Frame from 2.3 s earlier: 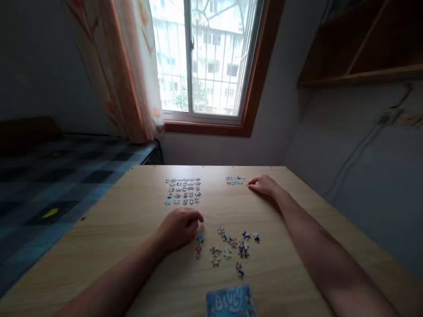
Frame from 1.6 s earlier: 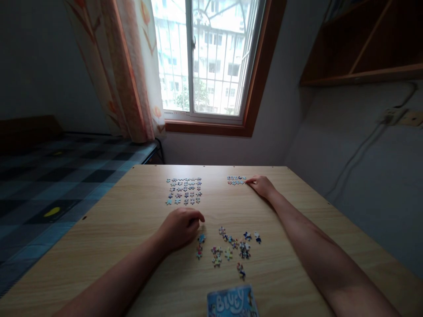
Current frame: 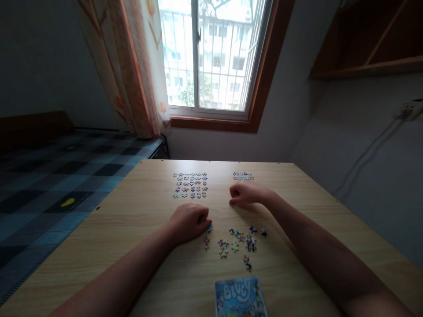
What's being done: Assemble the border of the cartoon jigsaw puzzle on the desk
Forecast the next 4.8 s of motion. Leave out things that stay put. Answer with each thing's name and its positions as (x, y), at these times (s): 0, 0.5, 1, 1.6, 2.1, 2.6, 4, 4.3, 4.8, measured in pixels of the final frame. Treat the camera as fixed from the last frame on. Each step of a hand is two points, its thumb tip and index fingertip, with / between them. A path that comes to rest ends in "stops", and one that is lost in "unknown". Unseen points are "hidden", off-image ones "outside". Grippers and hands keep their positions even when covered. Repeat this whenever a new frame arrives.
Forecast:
pinkish puzzle piece: (231, 205) (236, 195) (239, 185) stops
bright blue puzzle piece: (210, 229) (210, 228) (210, 229) (210, 229) (210, 227) (215, 221) (224, 214) (242, 198) (249, 188)
left hand: (208, 222)/(200, 224) (209, 222)/(199, 225) (208, 226)/(199, 227) (208, 226)/(198, 227) (205, 224)/(198, 225) (213, 213)/(202, 223) (210, 221)/(221, 218) stops
right hand: (232, 203)/(236, 201) (239, 194)/(237, 194) (242, 184)/(240, 185) (240, 183)/(238, 185) (245, 174)/(243, 174) (239, 186)/(237, 185) (231, 216)/(226, 216) (244, 200)/(243, 200) (251, 189)/(248, 190)

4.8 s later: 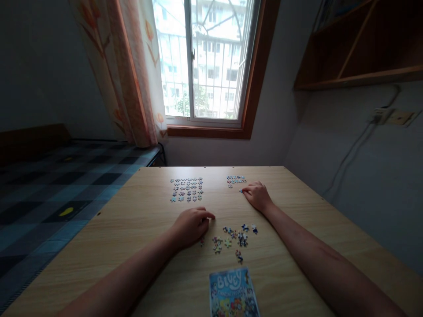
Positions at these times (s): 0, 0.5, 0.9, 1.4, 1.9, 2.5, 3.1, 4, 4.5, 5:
blue patterned puzzle piece: (227, 230) (227, 230) (227, 230) (227, 230) (227, 230) (228, 217) (241, 198) (240, 186) stops
red multicolored puzzle piece: (202, 242) (202, 242) (202, 242) (202, 242) (202, 242) (210, 226) (211, 222) (212, 221) stops
left hand: (206, 222)/(215, 220) (207, 221)/(216, 221) (207, 221)/(215, 222) (206, 221)/(215, 222) (205, 234)/(203, 231) (207, 224)/(200, 224) (209, 222)/(211, 224) (209, 221)/(214, 222) (208, 221)/(216, 222) (202, 221)/(208, 223)
right hand: (244, 191)/(242, 193) (239, 187)/(237, 188) (238, 187)/(235, 188) (239, 187)/(235, 186) (233, 195)/(238, 199) (226, 214)/(235, 214) (243, 199)/(241, 198) (243, 187)/(240, 187) (243, 187)/(240, 186) (224, 212)/(219, 211)

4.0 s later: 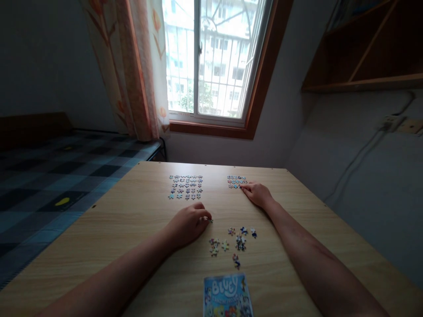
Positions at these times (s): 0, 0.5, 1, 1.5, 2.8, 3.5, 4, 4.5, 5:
red multicolored puzzle piece: (210, 221) (211, 221) (212, 219) (238, 203) (244, 187) stops
navy and white puzzle piece: (243, 230) (243, 230) (243, 230) (243, 230) (243, 230) (243, 230) (244, 230) (252, 190) (247, 186)
right hand: (243, 188)/(240, 188) (243, 188)/(240, 186) (222, 212)/(218, 211) (239, 205)/(236, 204) (245, 187)/(243, 187) (245, 193)/(246, 192) (246, 234)/(251, 222) (252, 191)/(252, 190) (249, 186)/(248, 186)

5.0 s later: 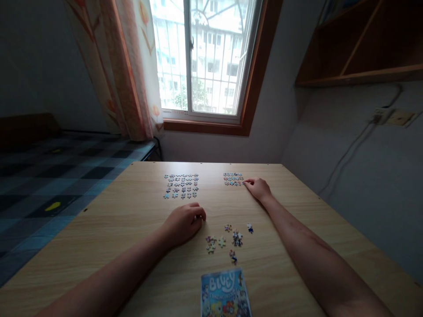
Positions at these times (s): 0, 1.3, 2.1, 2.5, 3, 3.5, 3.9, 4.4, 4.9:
dark blue and white puzzle piece: (250, 229) (250, 229) (251, 229) (244, 216) (227, 189) stops
pink multicolored puzzle piece: (210, 240) (210, 240) (212, 238) (210, 220) hidden hidden hidden hidden hidden
left hand: (197, 220)/(204, 222) (201, 222)/(206, 223) (210, 235)/(209, 226) (206, 219)/(209, 217) (202, 219)/(208, 221) stops
right hand: (245, 182)/(244, 183) (247, 179)/(246, 176) (259, 241)/(251, 229) (252, 227)/(244, 217) (231, 193)/(228, 190) (233, 190)/(230, 188) (232, 191)/(228, 189) (232, 192)/(228, 189) (232, 188)/(230, 188)

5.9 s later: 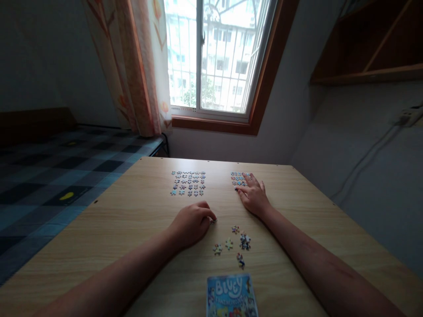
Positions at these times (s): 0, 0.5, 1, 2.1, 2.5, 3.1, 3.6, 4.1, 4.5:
pink multicolored puzzle piece: (214, 221) (217, 218) (217, 220) (241, 190) stops
orange and blue puzzle piece: (235, 230) (235, 230) (235, 230) (235, 230) (235, 230) (236, 231) (258, 196) (249, 191) (247, 190)
right hand: (239, 191)/(234, 189) (240, 189)/(235, 187) (220, 222)/(218, 224) (242, 190)/(240, 191) (242, 190)/(239, 190) (235, 232)/(241, 224) (257, 194)/(257, 195) (252, 192)/(248, 193) (250, 191)/(246, 191)

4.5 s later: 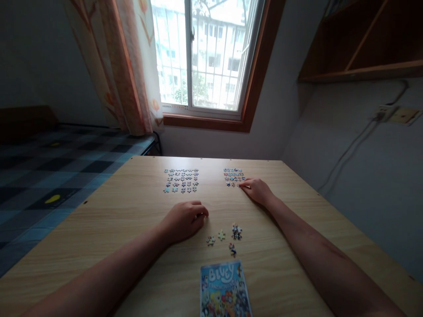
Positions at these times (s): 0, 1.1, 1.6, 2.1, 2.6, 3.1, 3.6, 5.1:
mottled multicolored puzzle piece: hidden (236, 228) (236, 228) (235, 228) (242, 224) (246, 186) stops
navy and light blue puzzle piece: hidden hidden hidden hidden (239, 233) (239, 233) (239, 233) (241, 224)
right hand: (242, 186)/(238, 187) (240, 186)/(239, 185) (234, 225)/(243, 219) (238, 227)/(231, 226) (245, 226)/(243, 223) (247, 187)/(247, 186) (246, 189)/(243, 187) (247, 232)/(250, 223)

